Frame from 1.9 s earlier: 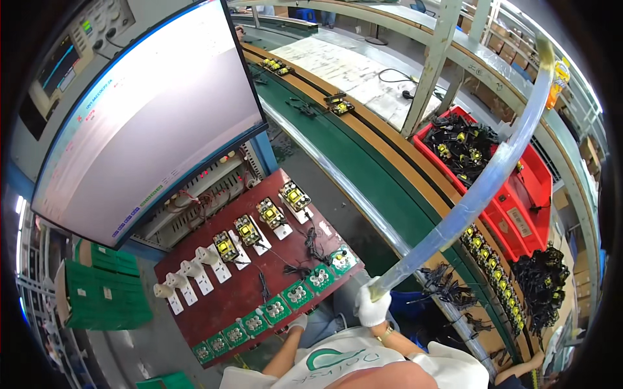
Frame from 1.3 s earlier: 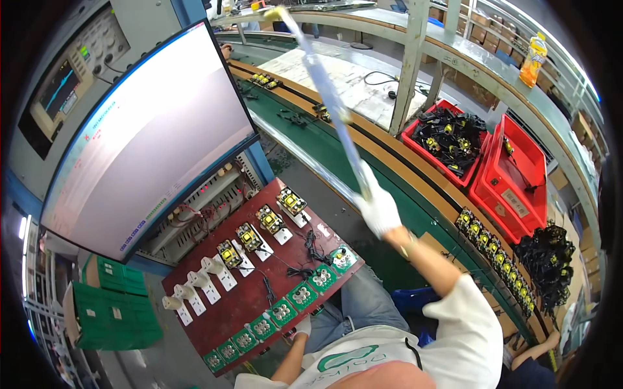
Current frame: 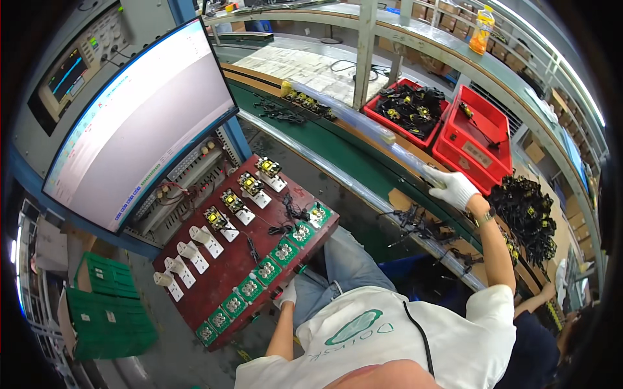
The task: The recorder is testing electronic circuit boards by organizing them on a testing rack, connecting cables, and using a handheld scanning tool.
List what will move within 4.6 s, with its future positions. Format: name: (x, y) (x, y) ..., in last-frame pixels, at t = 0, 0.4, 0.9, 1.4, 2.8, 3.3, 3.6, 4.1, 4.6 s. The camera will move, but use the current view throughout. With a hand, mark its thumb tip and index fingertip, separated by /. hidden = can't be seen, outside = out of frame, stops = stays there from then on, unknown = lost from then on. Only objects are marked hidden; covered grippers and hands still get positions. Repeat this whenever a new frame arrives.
long translucent plastic rod: (368, 126) (417, 160) (533, 121) (476, 59) hidden hidden hidden hidden hidden
circuit board with cable: hidden (357, 126) (357, 126) (357, 126) hidden hidden hidden (352, 79) (153, 302)
circuit board with cable: hidden (368, 132) (368, 132) hidden (365, 137) (364, 134) (367, 131) (368, 79) (162, 281)
circuit board with cable: hidden (377, 135) (377, 135) hidden (378, 141) (376, 141) (387, 135) (422, 107) (440, 161)
circuit board with cable: hidden (385, 144) (385, 144) (385, 144) (389, 141) (388, 141) (397, 135) (427, 123) (450, 171)
left hand: (290, 276)/(282, 275) (289, 276)/(280, 277) (348, 281)/(348, 274) (387, 140)/(380, 129) (356, 129)/(345, 130) (368, 135)/(354, 138) (371, 134)/(368, 138) (364, 89)/(362, 82) (157, 290)/(163, 281)
right hand: (437, 195)/(427, 169) (483, 242)/(481, 215) (553, 244)/(563, 230) (498, 90)/(503, 72) (374, 139)/(397, 141) (378, 141)/(390, 140) (387, 132)/(387, 129) (427, 106)/(426, 95) (450, 154)/(428, 119)

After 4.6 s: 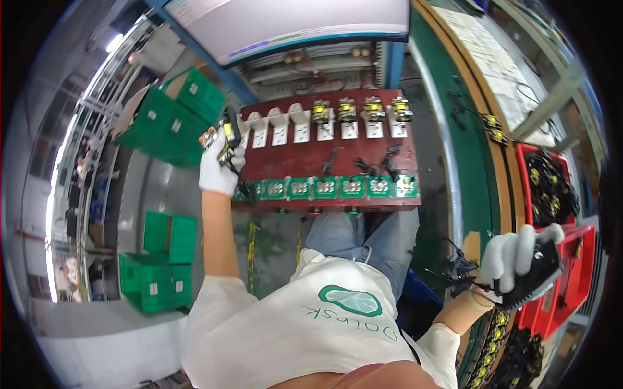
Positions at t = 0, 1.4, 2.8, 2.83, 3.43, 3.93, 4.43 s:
circuit board with cable: (210, 138) (238, 121) (209, 157) (211, 155) (240, 122) stops
circuit board with cable: (231, 127) (251, 124) hidden hidden (250, 123) stops
circuit board with cable: (531, 272) (318, 188) (271, 119) stops
circuit board with cable: (526, 292) (324, 204) (287, 115) (286, 115) (310, 102) (317, 104) (305, 115)
left hand: (221, 131)/(233, 128) (246, 122)/(245, 129) (202, 156)/(209, 149) (204, 152)/(211, 145) (234, 115)/(239, 113) (225, 116)/(232, 113) (229, 112)/(234, 111)
right hand: (541, 273)/(559, 222) (321, 175)/(318, 159) (281, 102)/(291, 104) (281, 103)/(292, 104) (302, 89)/(315, 95) (312, 92)/(323, 97) (298, 101)/(311, 104)

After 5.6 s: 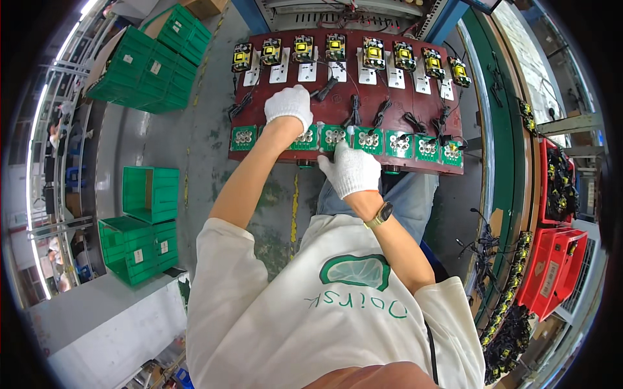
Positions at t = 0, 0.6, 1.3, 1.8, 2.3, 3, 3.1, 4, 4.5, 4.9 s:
left hand: (301, 109)/(294, 104) (273, 118)/(281, 114) (296, 130)/(299, 124) (298, 133)/(298, 124) (235, 110)/(243, 109) (232, 165)/(237, 155) (233, 171)/(240, 162) (244, 132)/(244, 129) (248, 171)/(249, 168) (282, 200)/(280, 195)
right hand: (326, 159)/(345, 162) (350, 134)/(347, 133) (342, 135)/(339, 127) (345, 148)/(343, 136) (309, 214)/(304, 209) (256, 154)/(251, 166) (268, 149)/(258, 158) (294, 150)/(297, 141) (279, 120)/(279, 119) (271, 128)/(276, 122)

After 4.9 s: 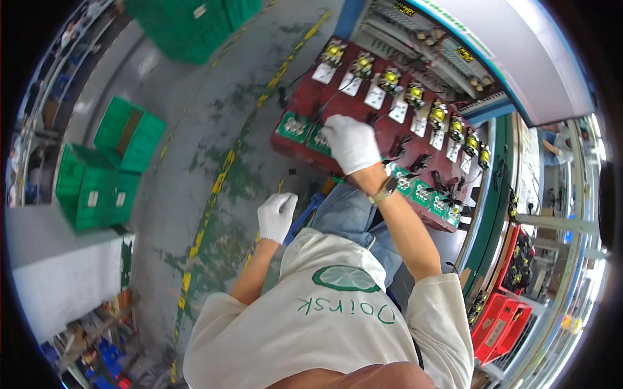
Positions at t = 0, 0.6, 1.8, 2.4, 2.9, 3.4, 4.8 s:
circuit board with cable: (437, 117) (437, 117) (437, 117) (437, 117) (463, 112) (487, 109) hidden
circuit board with cable: (456, 128) (456, 128) (456, 128) (456, 128) (438, 122) (485, 120) hidden
circuit board with cable: (471, 143) (471, 143) (471, 143) (471, 143) (457, 132) hidden (486, 262)
circuit board with cable: (485, 157) (485, 157) (485, 157) (485, 157) hidden hidden (481, 272)
left hand: (294, 201)/(292, 196) (329, 184)/(322, 182) (438, 200)/(433, 194) (470, 159)/(469, 140) (427, 138)/(446, 113) (471, 141)/(491, 119) (486, 256)/(495, 254)
right hand: (328, 131)/(333, 128) (361, 210)/(368, 197) (468, 211)/(467, 210) (489, 171)/(493, 164) (448, 150)/(460, 124) (500, 150)/(521, 137) (499, 267)/(508, 267)

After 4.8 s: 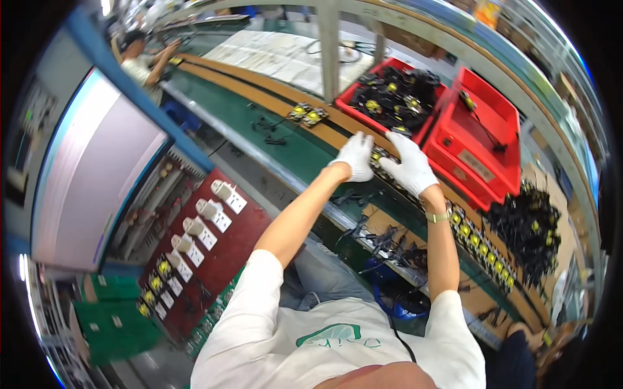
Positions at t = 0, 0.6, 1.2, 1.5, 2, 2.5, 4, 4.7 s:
circuit board with cable: (378, 159) (392, 170) stops
circuit board with cable: (389, 167) (404, 180) stops
circuit board with cable: (300, 112) (295, 103) (289, 92) (216, 169) (173, 235) (183, 247) (177, 249) (177, 249)
circuit board with cable: (313, 118) (307, 107) (298, 94) (237, 161) (181, 224) hidden (191, 231) (191, 231)
left hand: (366, 162)/(369, 143) (301, 103)/(300, 107) (295, 103)/(291, 95) (320, 216)/(307, 185) (235, 247)/(241, 234) (235, 258)/(236, 245) (242, 315)/(240, 308) (225, 295)/(225, 290)
right hand: (376, 158)/(385, 132) (300, 119)/(305, 104) (289, 103)/(282, 73) (243, 182)/(206, 151) (191, 233)/(173, 229) (197, 232)/(172, 235) (274, 202)/(277, 198) (245, 266)/(246, 261)

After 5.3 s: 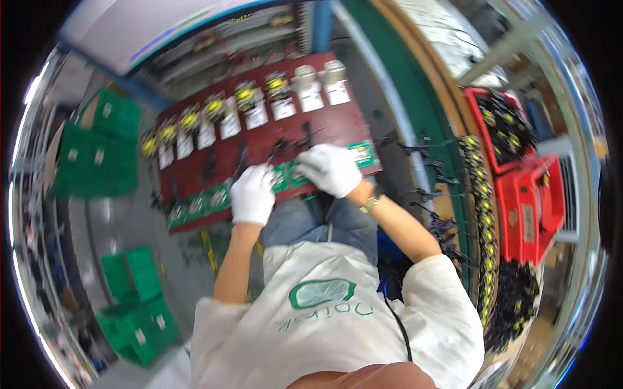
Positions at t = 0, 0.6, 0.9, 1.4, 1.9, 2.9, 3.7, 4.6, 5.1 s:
circuit board with cable: hidden hidden (400, 8) (400, 8) (385, 1) hidden (359, 114) (332, 70) (325, 70)
circuit board with cable: hidden hidden outside outside outside hidden (358, 129) (282, 175) (298, 123)
left hand: (268, 177)/(269, 170) (270, 212)/(271, 197) (328, 248)/(334, 242) (313, 252)/(314, 248) (286, 248)/(289, 250) (290, 249)/(295, 249) (371, 123)/(363, 115) (306, 173)/(323, 177) (346, 135)/(333, 123)
right hand: (302, 168)/(303, 160) (560, 140)/(571, 134) (581, 184)/(593, 192) (437, 81)/(443, 77) outside/(395, 9) (434, 79)/(456, 84) (361, 136)/(354, 89) (327, 66)/(324, 59) (318, 95)/(323, 73)

